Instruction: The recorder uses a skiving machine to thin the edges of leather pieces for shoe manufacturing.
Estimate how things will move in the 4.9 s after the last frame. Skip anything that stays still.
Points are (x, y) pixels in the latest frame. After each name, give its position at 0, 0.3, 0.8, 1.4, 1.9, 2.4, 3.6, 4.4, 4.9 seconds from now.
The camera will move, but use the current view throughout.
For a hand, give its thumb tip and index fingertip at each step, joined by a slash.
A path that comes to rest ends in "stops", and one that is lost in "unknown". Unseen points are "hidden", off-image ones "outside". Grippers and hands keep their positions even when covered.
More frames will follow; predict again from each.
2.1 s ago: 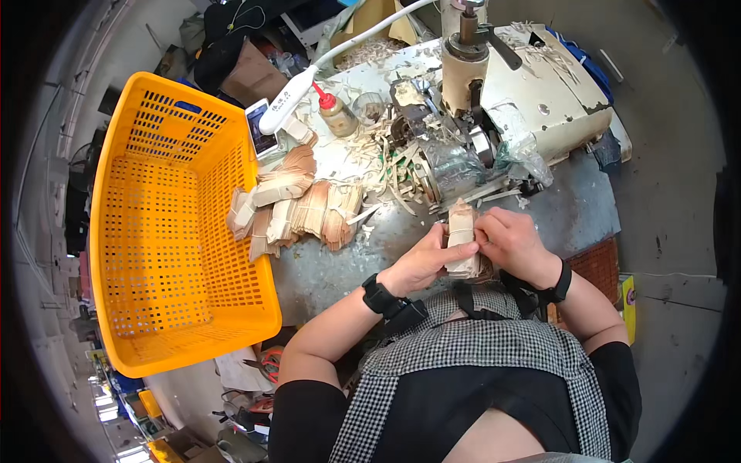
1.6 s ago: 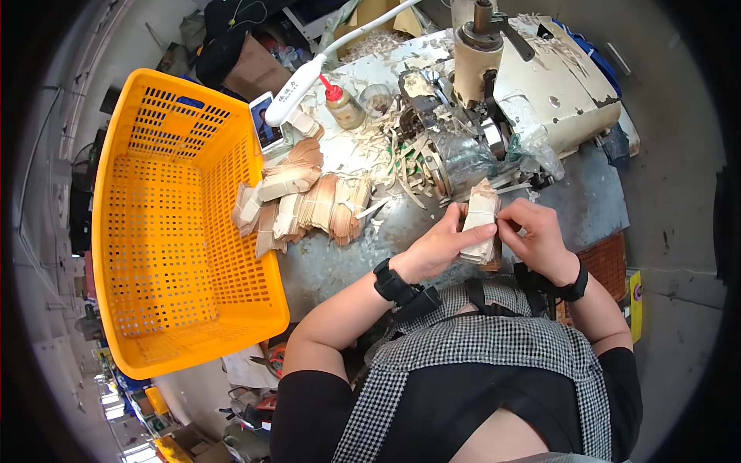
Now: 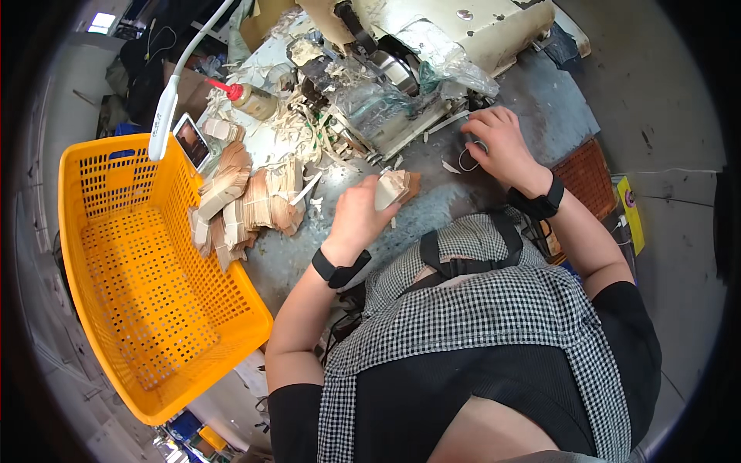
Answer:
stack of tan leather pieces: (393, 188) (390, 188) (374, 180) (361, 150) (367, 152) (412, 116) (410, 116) (417, 141) (401, 128)
left hand: (395, 207)/(379, 186) (394, 206)/(378, 187) (385, 198)/(374, 182) (362, 129)/(356, 107) (358, 123)/(346, 101) (333, 123)/(324, 97) (354, 124)/(341, 91) (391, 123)/(393, 109) (379, 137)/(389, 114)
right hand: (472, 147)/(467, 131) (463, 152)/(459, 135) (445, 169)/(431, 139) (397, 178)/(384, 145) (394, 180)/(382, 134) (424, 147)/(432, 125) (424, 122)/(419, 127) (406, 135)/(403, 134) (402, 145)/(401, 145)

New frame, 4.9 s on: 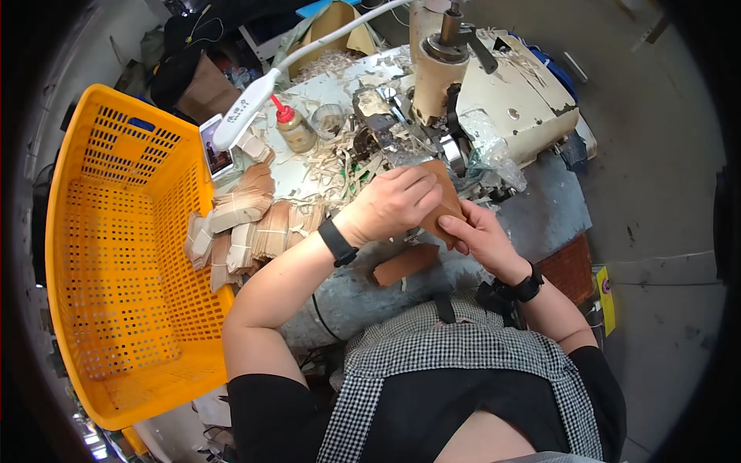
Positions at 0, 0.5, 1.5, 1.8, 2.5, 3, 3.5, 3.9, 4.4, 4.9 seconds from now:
stack of tan leather pieces: (442, 201) (455, 193) (464, 186) stops
right hand: (442, 218)/(436, 217) (454, 207)/(450, 212) (464, 201)/(462, 205) (465, 203)/(462, 205) (461, 203)/(458, 205) (462, 202)/(459, 206) (465, 201)/(462, 206) (464, 203)/(461, 207) (469, 202)/(465, 202) (470, 202)/(468, 204)

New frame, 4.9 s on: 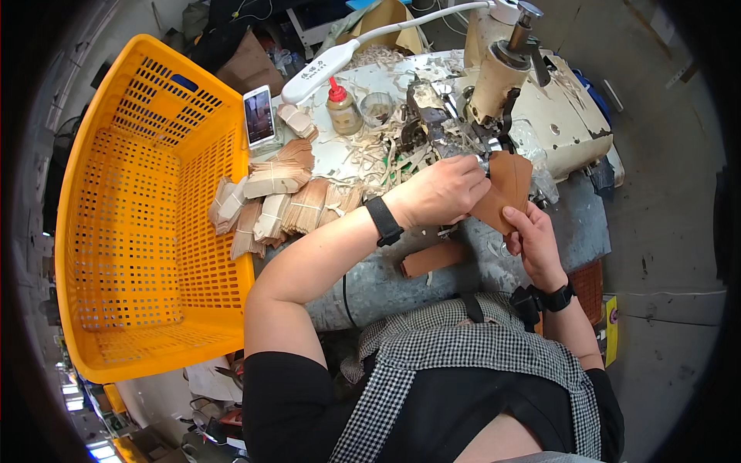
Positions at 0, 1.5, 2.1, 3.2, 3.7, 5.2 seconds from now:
stack of tan leather pieces: (505, 190) (507, 187) (509, 183) (514, 183) stops
left hand: (461, 202)/(485, 184) (469, 198)/(488, 182) (466, 192)/(484, 174) (467, 187)/(485, 173) (466, 191)/(489, 172) (468, 181)/(485, 171)

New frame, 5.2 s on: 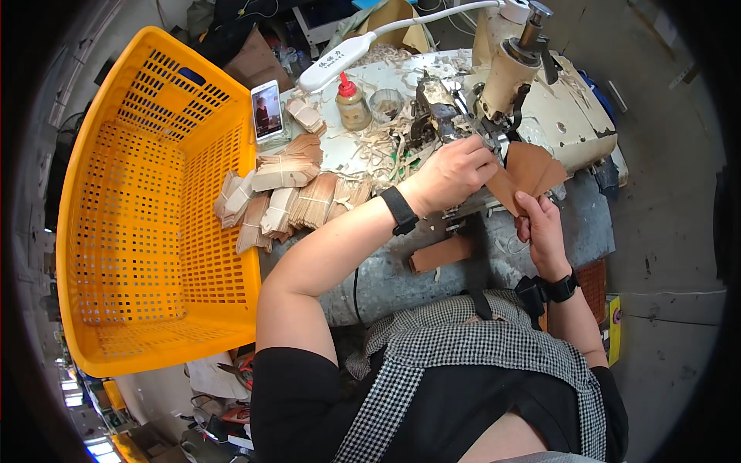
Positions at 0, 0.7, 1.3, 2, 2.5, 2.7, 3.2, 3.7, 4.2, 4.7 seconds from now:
stack of tan leather pieces: (526, 176) (523, 179) (525, 177) (527, 181) (542, 270) (530, 281) (530, 279) (530, 267) (549, 241) (544, 228)
left hand: (477, 177)/(494, 167) (469, 183)/(491, 169) (474, 178)/(492, 166) (491, 194)/(500, 186) (518, 272)/(555, 254) (517, 274)/(538, 261) (510, 276)/(520, 268) (507, 271)/(520, 255) (552, 252)/(547, 228) (554, 230)/(549, 210)
right hand: (521, 192)/(516, 197) (517, 194)/(512, 201) (520, 193)/(515, 200) (521, 204)/(516, 204) (527, 275)/(527, 267) (529, 293)/(532, 277) (534, 291)/(540, 276) (536, 278)/(539, 256) (556, 246)/(556, 231) (560, 207)/(552, 211)

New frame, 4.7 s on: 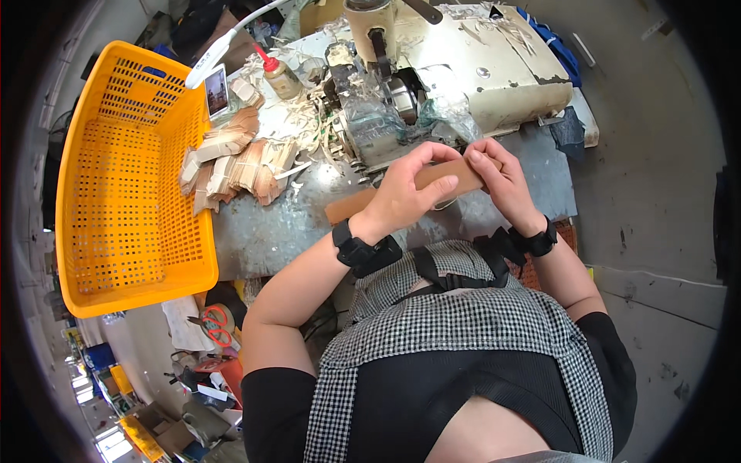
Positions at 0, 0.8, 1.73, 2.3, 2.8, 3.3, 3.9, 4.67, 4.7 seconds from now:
stack of tan leather pieces: (449, 178) (405, 158) (360, 140) (376, 135) (375, 135) (367, 134) (378, 137) (368, 138) (369, 138)
bunch of skived tan leather pieces: hidden hidden (436, 121) (414, 121) (429, 121) (435, 108) (423, 113) (434, 103) (433, 104)
left hand: (454, 179)/(454, 159) (393, 143)/(393, 149) (354, 118)/(354, 124) (369, 114)/(366, 120) (365, 117)/(362, 123) (360, 116)/(359, 122) (369, 118)/(368, 124) (359, 119)/(356, 127) (360, 119)/(357, 127)
right hand: (471, 156)/(466, 161) (473, 127)/(473, 131) (442, 118)/(429, 93) (430, 127)/(410, 100) (428, 118)/(424, 101) (421, 115)/(425, 93) (427, 120)/(423, 92) (432, 122)/(430, 88) (432, 122)/(429, 89)

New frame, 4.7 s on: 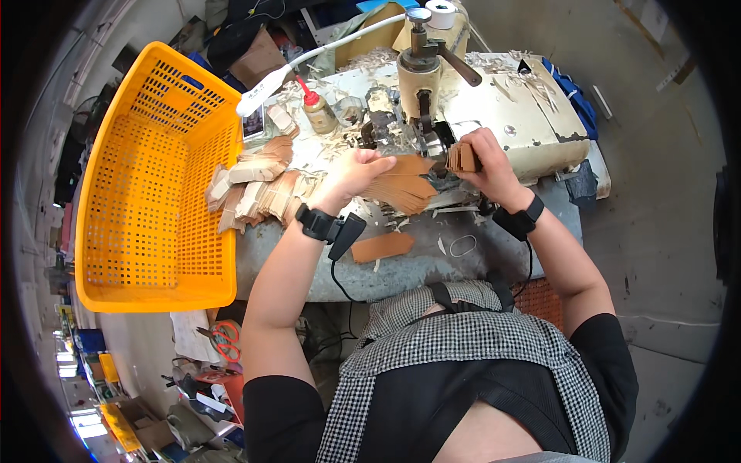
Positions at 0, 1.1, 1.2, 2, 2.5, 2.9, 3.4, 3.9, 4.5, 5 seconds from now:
bunch of skived tan leather pieces: (463, 157) (451, 166) (456, 162) (455, 167) (464, 163) (461, 161) (451, 166) stops

